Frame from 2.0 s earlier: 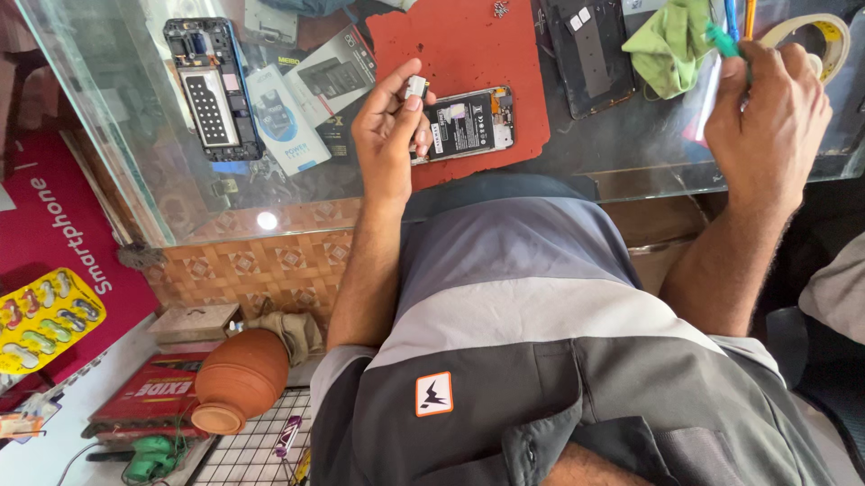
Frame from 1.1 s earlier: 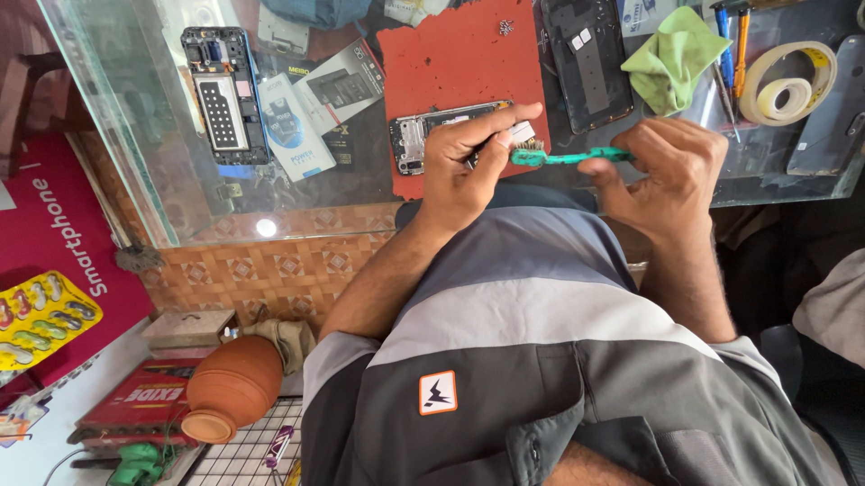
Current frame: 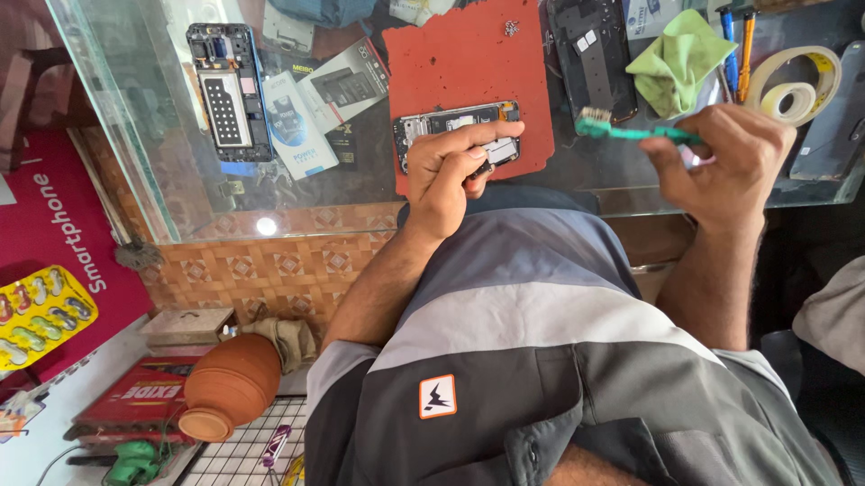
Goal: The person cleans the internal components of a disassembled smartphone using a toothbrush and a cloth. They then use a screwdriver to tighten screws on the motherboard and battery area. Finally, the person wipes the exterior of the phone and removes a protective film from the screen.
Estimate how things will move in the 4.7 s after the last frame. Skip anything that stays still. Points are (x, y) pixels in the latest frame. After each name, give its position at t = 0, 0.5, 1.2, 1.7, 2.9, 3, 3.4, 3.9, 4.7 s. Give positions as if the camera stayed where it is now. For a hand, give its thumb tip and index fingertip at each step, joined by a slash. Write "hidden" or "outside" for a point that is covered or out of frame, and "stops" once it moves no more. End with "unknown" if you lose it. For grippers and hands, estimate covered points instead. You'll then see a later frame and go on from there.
green toothbrush: (646, 134) (620, 145) (582, 140) (596, 147) (576, 155) (566, 154) (566, 155) (575, 150) (587, 181)
small phone speaker module: (495, 154) (497, 150) (503, 117) (502, 120) (511, 124) (516, 123) (520, 130) (515, 139) hidden
left hand: (471, 150)/(513, 130) (478, 144)/(516, 126) (490, 117)/(498, 61) (488, 117)/(499, 63) (500, 112)/(516, 77) (504, 120)/(522, 95) (510, 127)/(528, 106) (507, 125)/(526, 104) (512, 147)/(527, 156)
right hand: (630, 143)/(680, 144) (600, 154)/(649, 146) (588, 143)/(603, 144) (605, 149)/(626, 150) (581, 157)/(620, 156) (569, 159)/(609, 158) (564, 162)/(607, 160) (576, 159)/(618, 159) (566, 195)/(650, 170)

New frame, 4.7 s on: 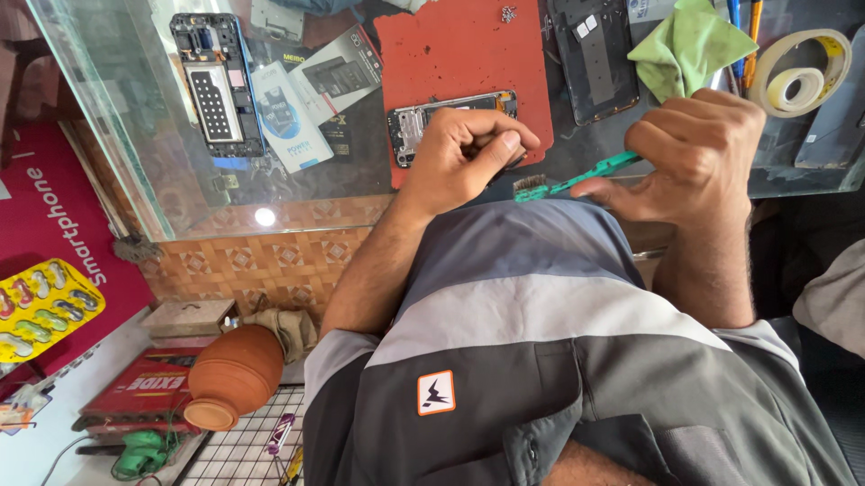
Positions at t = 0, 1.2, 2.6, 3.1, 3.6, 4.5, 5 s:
green toothbrush: (592, 173) (658, 66) (544, 166) (570, 176) (598, 171) (589, 178) (600, 174)
small phone speaker module: hidden (446, 90) (445, 72) stops
opened smartphone with exposed battery: (441, 119) (441, 119) (461, 126) (466, 127) (472, 140) (464, 196) (479, 196)
left hand: (515, 138)/(530, 147) (439, 76)/(441, 49) (484, 159)/(478, 86) (484, 163)/(485, 93) (499, 143)/(463, 115) (486, 165)/(473, 167) (531, 212)/(485, 165)
right hand: (570, 187)/(657, 161) (669, 86)/(672, 99) (563, 173)/(553, 160) (591, 177)/(576, 160) (553, 193)/(604, 172) (530, 233)/(612, 185) (530, 229)/(616, 179)

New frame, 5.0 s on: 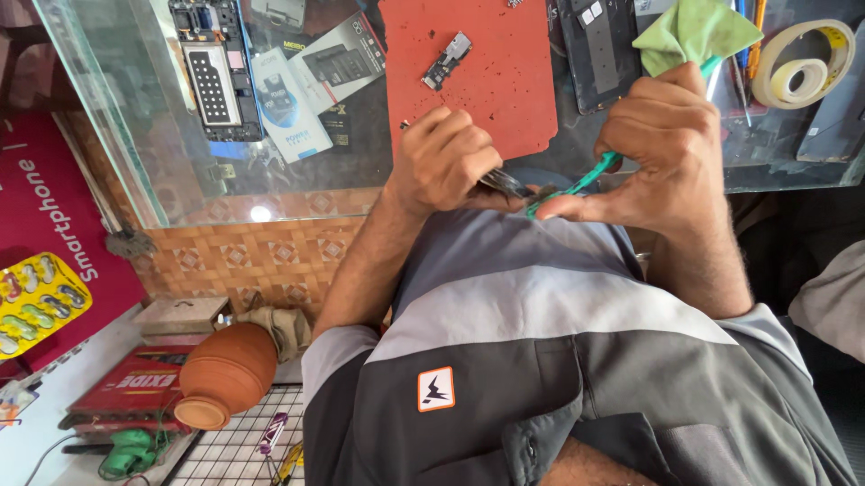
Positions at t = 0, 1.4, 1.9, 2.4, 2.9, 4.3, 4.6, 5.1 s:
green toothbrush: (607, 161) (679, 152) (625, 141) (677, 118) (606, 194) (693, 58) (705, 55) (715, 70)
opened smartphone with exposed battery: (489, 175) (525, 197) (516, 150) (504, 165) (512, 198) (475, 123) (465, 132) (470, 126)
left hand: (536, 200)/(490, 151) (556, 233)/(530, 163) (543, 189)/(534, 108) (544, 202)/(521, 120) (545, 213)/(534, 144) (519, 152)/(498, 68) (424, 118)/(398, 93) (448, 180)/(387, 107)
right hand: (536, 217)/(623, 166) (619, 193)/(675, 144) (550, 168)/(639, 154) (589, 162)/(669, 129) (547, 265)/(618, 193) (682, 93)/(694, 67) (699, 81)/(718, 48) (490, 52)/(447, 36)

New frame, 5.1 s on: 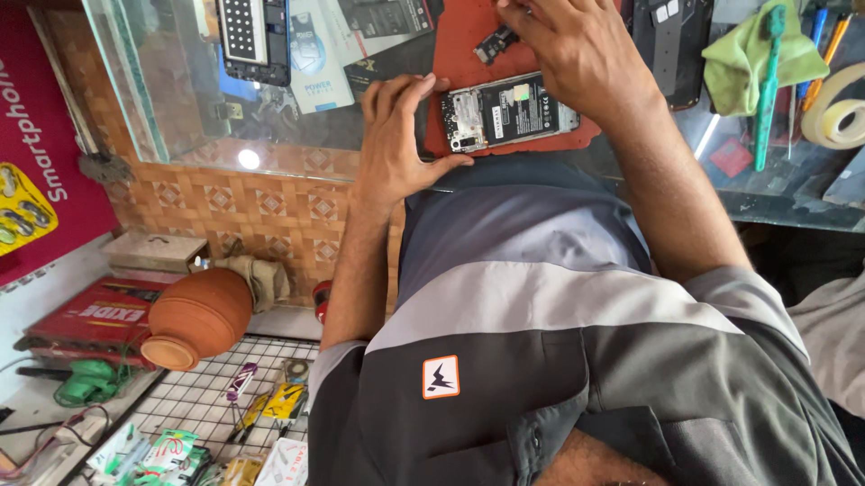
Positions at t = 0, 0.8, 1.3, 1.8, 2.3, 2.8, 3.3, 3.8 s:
small phone speaker module: (497, 42) (626, 101) (607, 96) (604, 96) (605, 94) (604, 84) stops
opened smartphone with exposed battery: (510, 112) (555, 96) stops
left hand: (474, 164)/(429, 76) (523, 151)/(512, 78) (566, 132)/(576, 82) (565, 130)/(587, 72) (566, 130)/(595, 72) (564, 126)/(594, 68) (567, 127)/(601, 65) (576, 132)/(598, 73)
right hand: (549, 37)/(510, 11) (606, 118)/(621, 101) (594, 110)/(608, 92) (590, 108)/(604, 90) (591, 109)/(602, 90) (601, 119)/(598, 93) (609, 108)/(607, 89) (612, 113)/(611, 73)

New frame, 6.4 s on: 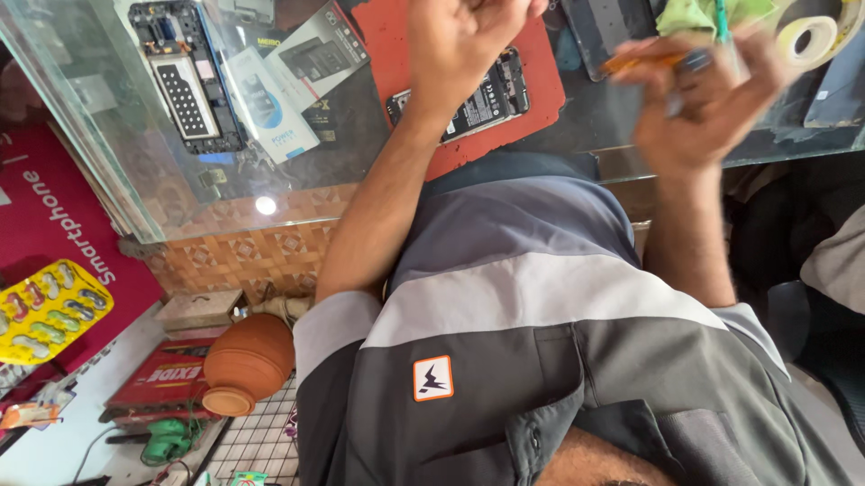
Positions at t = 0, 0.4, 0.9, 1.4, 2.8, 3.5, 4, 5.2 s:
orange precision screwdriver: (651, 62) (575, 85) (581, 140) (559, 145) (522, 56) (507, 56) (506, 56) (555, 16)
left hand: (511, 9)/(502, 9) (477, 102)/(435, 73) (511, 136)/(463, 129) (508, 132)/(460, 131) (480, 82)/(471, 43) (516, 125)/(504, 74) (517, 123)/(507, 69) (527, 121)/(514, 62)
right hand: (656, 66)/(723, 48) (561, 92)/(607, 86) (545, 140)/(614, 155) (534, 145)/(599, 159) (509, 62)/(538, 51) (497, 64)/(531, 43) (498, 61)/(535, 40) (546, 30)/(601, 5)

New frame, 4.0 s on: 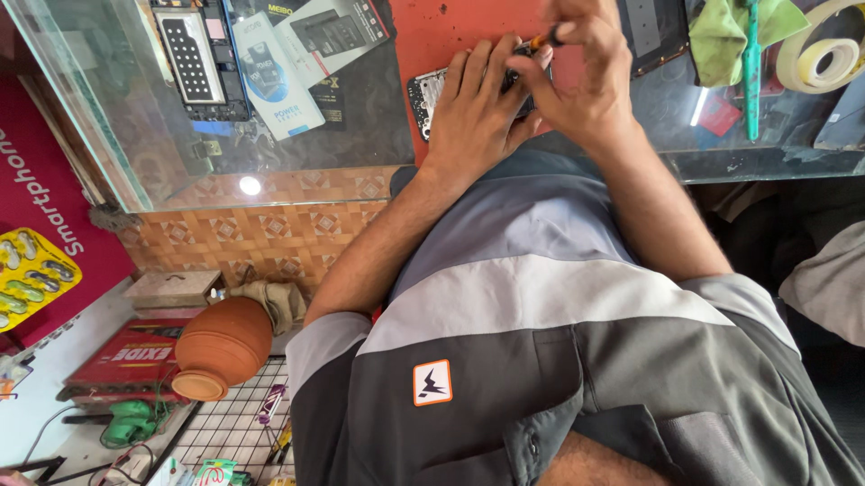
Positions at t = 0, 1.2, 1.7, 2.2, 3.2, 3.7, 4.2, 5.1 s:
orange precision screwdriver: (538, 42) (594, 3) hidden hidden (580, 71) (558, 89) (606, 54) (565, 65)
left hand: (537, 114)/(534, 56) (549, 113)/(544, 49) (551, 110)/(548, 49) (534, 90)/(527, 56) (527, 81)/(517, 68) (524, 83)/(517, 70) (551, 119)/(529, 64) (541, 118)/(532, 75)
right hand: (529, 46)/(576, 25) (582, 18)/outside unknown

